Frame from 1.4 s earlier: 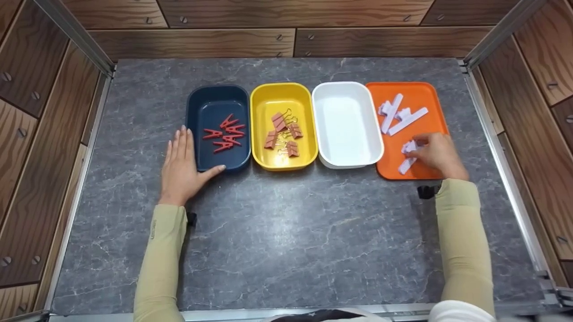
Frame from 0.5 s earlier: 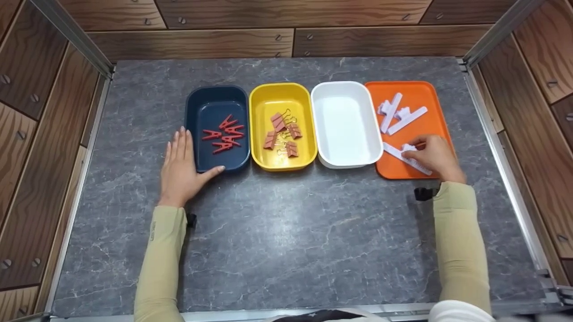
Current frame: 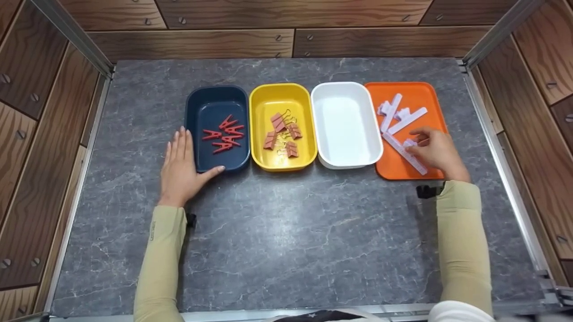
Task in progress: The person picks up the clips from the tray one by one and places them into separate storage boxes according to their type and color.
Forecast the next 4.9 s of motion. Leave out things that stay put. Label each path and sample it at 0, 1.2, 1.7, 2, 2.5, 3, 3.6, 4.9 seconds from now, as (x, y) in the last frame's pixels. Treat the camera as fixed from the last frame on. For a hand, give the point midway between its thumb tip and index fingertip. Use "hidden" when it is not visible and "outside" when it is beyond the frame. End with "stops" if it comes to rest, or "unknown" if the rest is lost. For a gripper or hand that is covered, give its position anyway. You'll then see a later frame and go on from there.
lavender bag clip: (405, 153) (406, 117) (405, 105) (399, 101) (387, 97) (366, 98) (335, 118) (326, 129)
right hand: (412, 147) (420, 119) (420, 108) (415, 106) (404, 102) (382, 103) (351, 118) (351, 110)

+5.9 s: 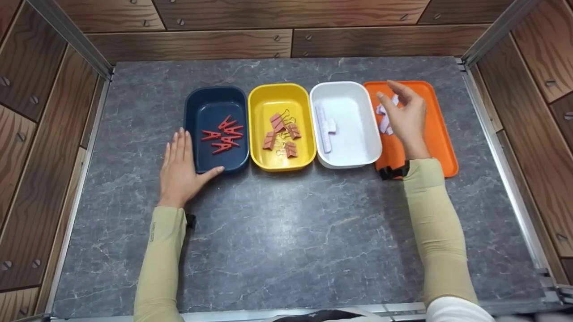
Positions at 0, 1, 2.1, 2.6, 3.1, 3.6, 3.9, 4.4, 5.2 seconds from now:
lavender bag clip: (404, 121) (404, 121) (404, 121) (404, 121) (405, 128) (405, 136) (406, 140) stops
right hand: (388, 95) (414, 105) (409, 123) (406, 121) (408, 126) (410, 134) (411, 139) (415, 142) (417, 139)

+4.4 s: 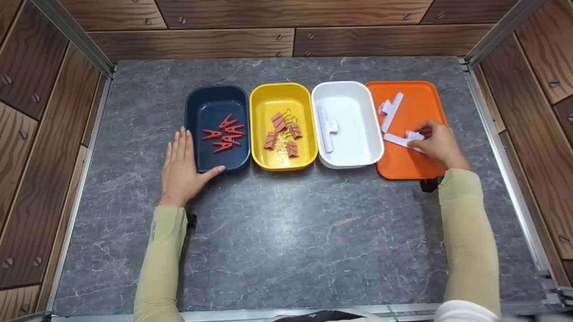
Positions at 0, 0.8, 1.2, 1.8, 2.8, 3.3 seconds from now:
lavender bag clip: (407, 143) (412, 142) (412, 127) (410, 107) (390, 88) (356, 112)
right hand: (416, 143) (419, 140) (424, 128) (425, 110) (407, 94) (373, 113)

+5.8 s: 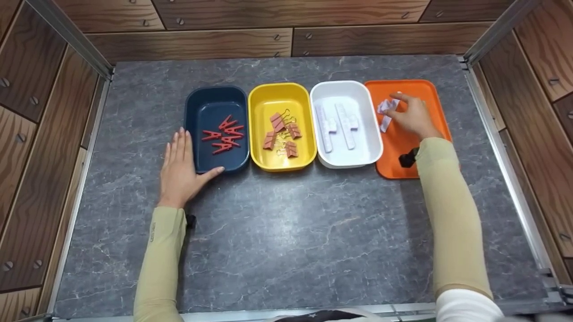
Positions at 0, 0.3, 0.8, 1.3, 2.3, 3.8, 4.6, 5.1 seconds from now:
lavender bag clip: (390, 112) (391, 112) (391, 111) (397, 119) (402, 137) stops
right hand: (392, 108) (386, 113) (385, 115) (398, 117) (407, 136) (408, 136) stops

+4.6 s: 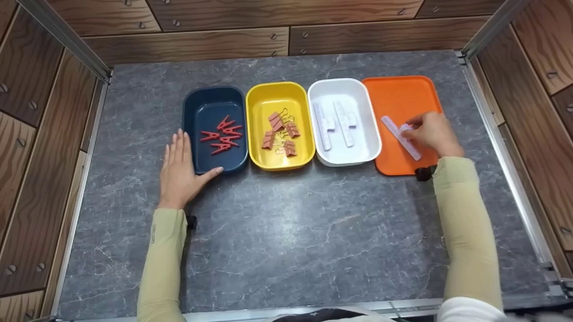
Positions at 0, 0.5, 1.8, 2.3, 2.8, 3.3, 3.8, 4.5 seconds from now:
lavender bag clip: (401, 138) (404, 136) (409, 81) (405, 70) (379, 78) (349, 107) (341, 120) (337, 124)
right hand: (408, 134) (411, 133) (424, 84) (421, 75) (396, 80) (365, 106) (357, 117) (348, 117)

